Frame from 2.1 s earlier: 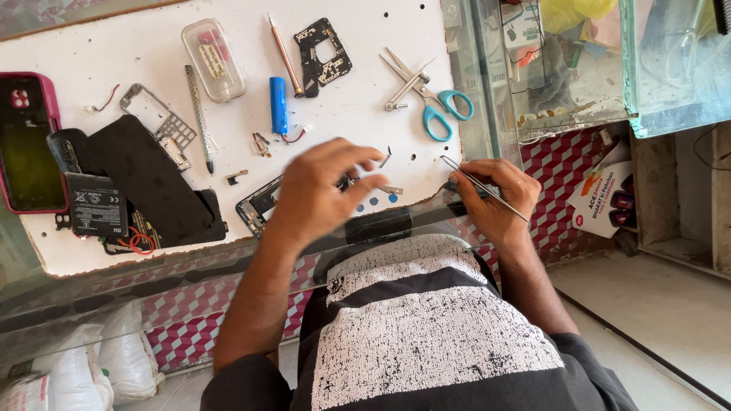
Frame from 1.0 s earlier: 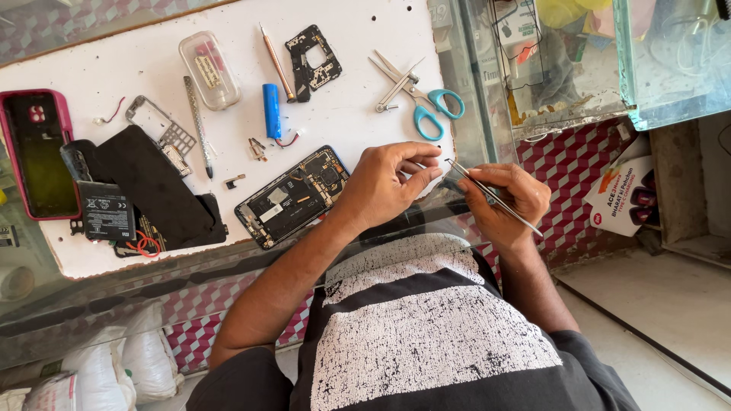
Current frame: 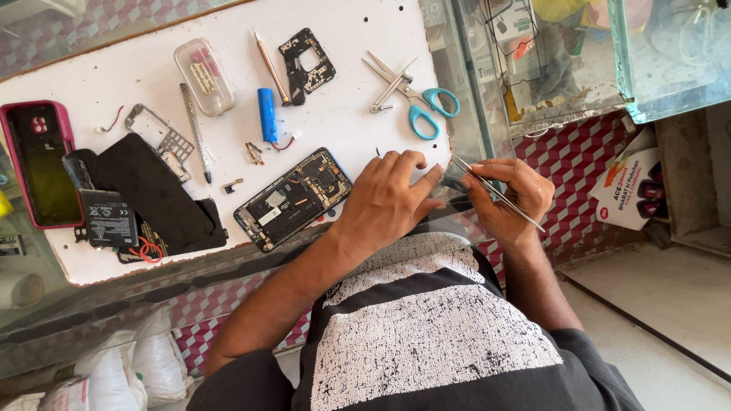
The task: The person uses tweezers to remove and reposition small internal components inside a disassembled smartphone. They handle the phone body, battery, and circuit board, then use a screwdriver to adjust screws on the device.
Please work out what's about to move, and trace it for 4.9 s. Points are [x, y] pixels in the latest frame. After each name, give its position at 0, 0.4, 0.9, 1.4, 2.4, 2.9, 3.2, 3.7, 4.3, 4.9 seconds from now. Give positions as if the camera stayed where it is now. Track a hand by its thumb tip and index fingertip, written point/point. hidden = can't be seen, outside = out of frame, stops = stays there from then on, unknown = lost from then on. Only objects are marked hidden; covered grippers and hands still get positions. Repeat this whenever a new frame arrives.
metal tweezers: [498, 194] [499, 194] [495, 175] [511, 184] [538, 178] [501, 167] [486, 176] [479, 185] [482, 184] [481, 176]
opened smartphone body with blue frame: [294, 199] [294, 199] [294, 199] [294, 199] [294, 199] [294, 199] [294, 199] [294, 199] [294, 199] [296, 213]
left hand: [445, 207]/[437, 169] [438, 198]/[436, 168] [408, 174]/[411, 162] [391, 161]/[390, 154] [456, 179]/[451, 144] [416, 161]/[421, 150] [406, 157]/[413, 154] [407, 156]/[415, 157] [409, 161]/[418, 157] [314, 252]/[260, 194]
right hand: [464, 176]/[479, 166] [464, 177]/[478, 165] [466, 174]/[467, 161] [471, 168]/[478, 159] [508, 158]/[513, 154] [475, 161]/[479, 151] [453, 174]/[460, 159] [444, 179]/[451, 167] [448, 175]/[453, 169] [441, 171]/[450, 167]

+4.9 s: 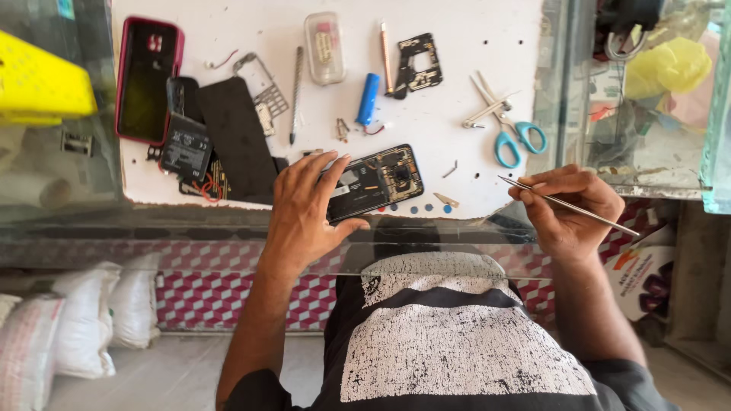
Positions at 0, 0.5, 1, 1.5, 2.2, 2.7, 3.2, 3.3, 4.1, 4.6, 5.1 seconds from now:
metal tweezers: [568, 205] [498, 183] [493, 184] [495, 183] [484, 172] [480, 175] [479, 175] [478, 177] stops
opened smartphone body with blue frame: [363, 186] [374, 192] [386, 194] [389, 196] stops
left hand: [368, 228]/[344, 155] [365, 228]/[351, 179] [373, 223]/[364, 193] [373, 225]/[368, 197] [376, 231]/[371, 193] [376, 231]/[371, 195] [377, 233]/[373, 196] [377, 233]/[373, 196] [379, 234]/[374, 197] [379, 232]/[373, 198] [379, 232]/[368, 203]
right hand: [528, 190]/[538, 188] [458, 173]/[463, 175] [452, 178]/[460, 180] [449, 180]/[461, 180] [439, 180]/[444, 175] [438, 179]/[440, 174] [439, 180]/[440, 177] [439, 181]/[440, 178] [438, 186]/[440, 181] stops

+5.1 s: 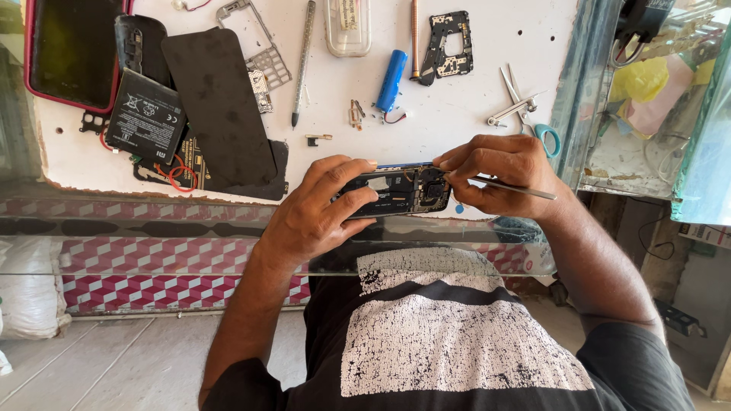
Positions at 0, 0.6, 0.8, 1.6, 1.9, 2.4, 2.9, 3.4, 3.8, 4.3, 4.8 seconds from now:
metal tweezers: [497, 185] [532, 159] [517, 170] [494, 174] [497, 175] [497, 173] [494, 175] [504, 190] [500, 191] [498, 192] [509, 181]
left hand: [373, 226]/[373, 197] [372, 224]/[376, 193] [373, 223]/[376, 192] [370, 223]/[374, 192] [371, 221]/[373, 195] [371, 219]/[371, 195] [372, 220]/[371, 196] [371, 221]/[371, 197] [370, 220]/[371, 196] [368, 222]/[372, 193] [370, 227]/[372, 178]
right hand: [450, 182]/[460, 180] [489, 152]/[495, 147] [474, 165]/[482, 161] [457, 171]/[469, 171] [453, 173]/[468, 173] [452, 171]/[468, 172] [450, 169]/[467, 172] [454, 176]/[468, 180] [455, 178]/[464, 180] [455, 180]/[462, 182] [477, 181]/[489, 182]

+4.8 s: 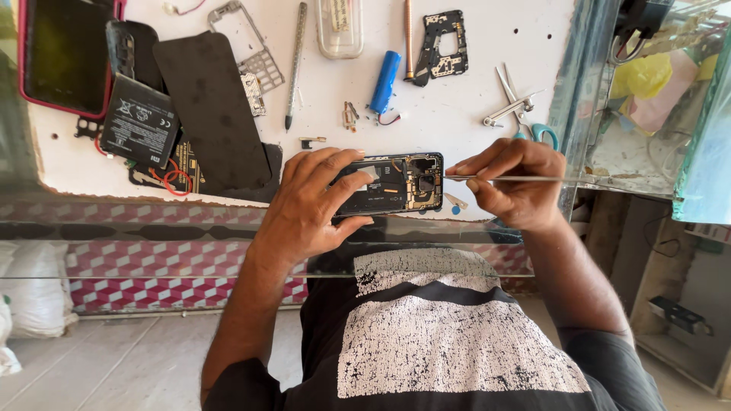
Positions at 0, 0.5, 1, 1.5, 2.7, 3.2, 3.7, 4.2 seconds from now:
metal tweezers: [505, 178] [498, 186] [492, 242] [494, 241] [511, 216] [484, 182] [496, 193] [491, 192]
left hand: [367, 226]/[367, 177] [385, 227]/[377, 173] [428, 209]/[427, 198] [420, 198]/[428, 192] [392, 211]/[379, 163] [370, 226]/[380, 165] [373, 217]/[381, 184] [370, 221]/[386, 179]
right hand: [473, 178]/[485, 179] [473, 186]/[483, 186] [443, 221]/[462, 225] [447, 220]/[466, 226] [466, 199]/[484, 206] [443, 177]/[458, 180] [446, 180]/[462, 183] [443, 185]/[459, 185]

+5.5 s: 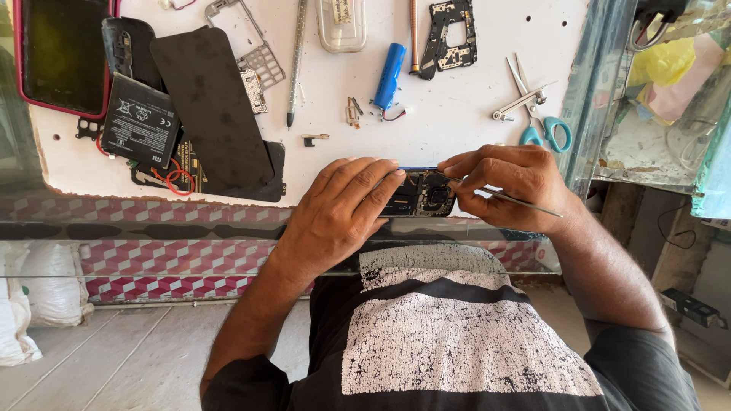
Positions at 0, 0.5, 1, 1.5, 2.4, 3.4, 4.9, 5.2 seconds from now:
metal tweezers: [505, 198] [500, 195] [553, 162] [502, 183] [481, 184] stops
opened smartphone body with blue frame: [391, 193] [392, 193] [400, 192] [405, 197] [390, 176] stops
left hand: [384, 221]/[400, 172] [384, 223]/[403, 173] [386, 224]/[405, 181] [388, 216]/[416, 201] [389, 203]/[373, 80] [394, 189]/[378, 83] [397, 186]/[362, 92] [404, 194]/[368, 104]
right hand: [456, 186]/[470, 188] [455, 188]/[467, 185] [516, 147]/[510, 142] [467, 182]/[451, 172] [447, 184]/[432, 176] stops

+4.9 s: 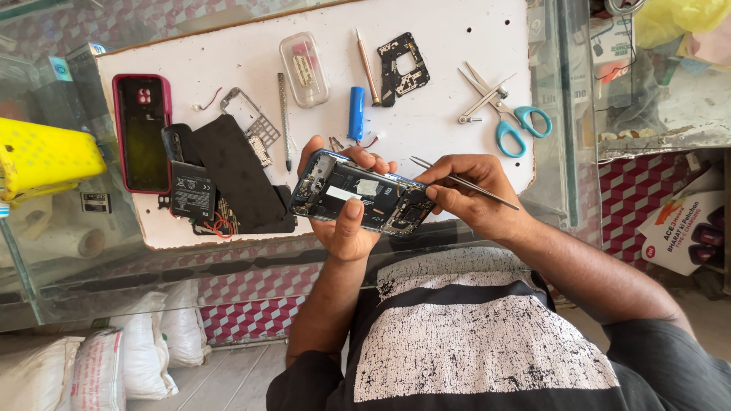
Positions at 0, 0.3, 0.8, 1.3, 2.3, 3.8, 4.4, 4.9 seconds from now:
left hand: [356, 203]/[316, 140] [363, 209]/[320, 147] [365, 207]/[325, 146] [327, 178]/[316, 114] [323, 218]/[306, 144] [361, 225]/[323, 157] [355, 220]/[320, 152] [363, 219]/[322, 153]
right hand: [428, 192]/[419, 186] [431, 195]/[421, 186] [432, 190]/[424, 184] [431, 192]/[416, 188] [431, 212]/[420, 203] [435, 199]/[426, 194] stops

